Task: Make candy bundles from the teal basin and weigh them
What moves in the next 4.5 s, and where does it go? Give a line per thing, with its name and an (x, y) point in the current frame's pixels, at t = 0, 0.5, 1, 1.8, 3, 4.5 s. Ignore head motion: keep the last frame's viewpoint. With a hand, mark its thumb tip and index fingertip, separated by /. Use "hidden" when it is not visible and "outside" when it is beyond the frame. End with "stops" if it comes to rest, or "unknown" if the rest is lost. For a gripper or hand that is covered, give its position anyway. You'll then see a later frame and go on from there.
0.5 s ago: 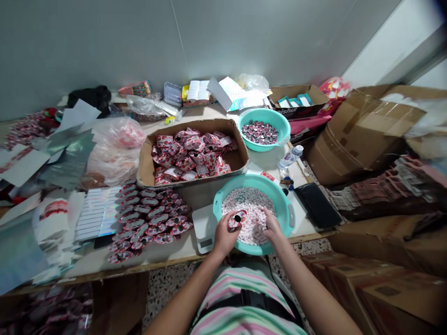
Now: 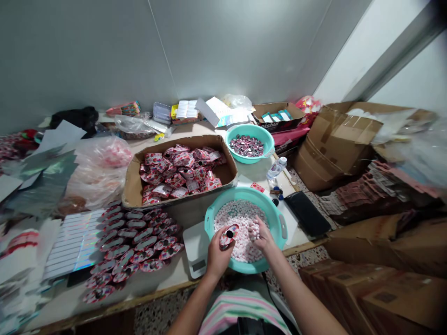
red patterned candy container: (228, 235) (227, 234) (227, 235) (231, 234) (240, 232) (233, 232)
handful of pale pink candies: (254, 232) (253, 226) (254, 225) (254, 222) (247, 223) (258, 222)
left hand: (233, 241)/(229, 227) (234, 240)/(228, 228) (234, 240)/(227, 227) (232, 240)/(231, 225) (239, 241)/(241, 226) (241, 234)/(235, 222)
right hand: (253, 214)/(256, 223) (250, 211)/(254, 221) (254, 210)/(254, 217) (254, 209)/(256, 215) (249, 208)/(249, 219) (266, 200)/(270, 219)

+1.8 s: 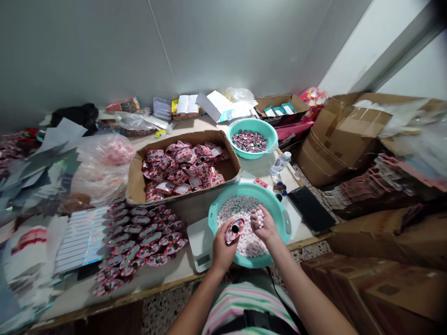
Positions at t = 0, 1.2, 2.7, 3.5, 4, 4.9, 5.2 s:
red patterned candy container: (235, 231) (244, 229) (236, 228) (244, 233) stops
handful of pale pink candies: (258, 219) (251, 220) (262, 218) (253, 222) (250, 225) hidden hidden
left hand: (236, 237)/(234, 222) (242, 238)/(245, 222) (245, 231)/(239, 219) (243, 239)/(246, 223) (244, 240)/(246, 226) stops
right hand: (257, 205)/(259, 211) (253, 205)/(253, 216) (271, 196)/(274, 216) (259, 202)/(258, 218) (257, 205)/(250, 218) (269, 204)/(265, 217) (269, 209)/(264, 214)

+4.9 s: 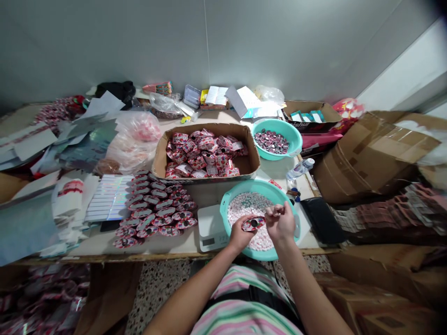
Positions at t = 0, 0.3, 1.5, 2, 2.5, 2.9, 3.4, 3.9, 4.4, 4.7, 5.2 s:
red patterned candy container: (253, 224) (252, 223) (248, 221) (249, 219) (250, 218) (241, 217) (225, 220) (231, 219) (248, 225) (249, 226) (250, 228)
left hand: (256, 233)/(255, 216) (255, 231)/(254, 216) (258, 227)/(253, 214) (260, 225)/(253, 212) (261, 224)/(251, 211) (251, 221)/(244, 209) (233, 222)/(230, 210) (235, 224)/(235, 211) (244, 230)/(252, 217) (247, 232)/(254, 219) (249, 232)/(255, 220)
right hand: (286, 200)/(280, 212) (284, 206)/(279, 209) (292, 214)/(280, 216) (273, 215)/(269, 218) (274, 215)/(271, 215) (272, 216)/(268, 214) (243, 229)/(246, 229) (260, 209)/(261, 220) (270, 203)/(266, 206) (270, 203)/(265, 210) (274, 203)/(270, 215)

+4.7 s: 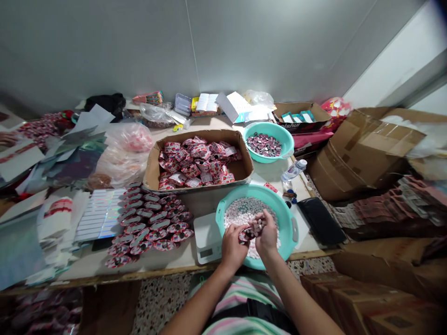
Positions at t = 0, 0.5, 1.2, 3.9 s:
red patterned candy container: (247, 234) (248, 236) (193, 243) (212, 227)
left hand: (244, 241)/(251, 227) (247, 242)/(251, 228) (199, 244)/(190, 236) unknown
right hand: (265, 210)/(261, 218) (268, 210)/(265, 223) (277, 222)/(277, 225) (249, 248)/(253, 242)

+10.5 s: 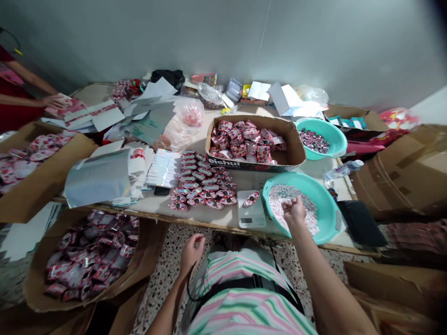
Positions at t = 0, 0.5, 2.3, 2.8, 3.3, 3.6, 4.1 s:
red patterned candy container: (251, 199) (253, 198) (240, 208) (197, 210) (194, 209) (194, 209) hidden
left hand: (203, 240)/(204, 239) (246, 204)/(246, 203) (242, 215)/(239, 208) (192, 218)/(197, 210) (198, 219)/(199, 209) (215, 163)/(215, 158) (228, 153)/(219, 147)
right hand: (299, 193)/(296, 203) (299, 207)/(296, 212) (295, 216)/(294, 211) unknown

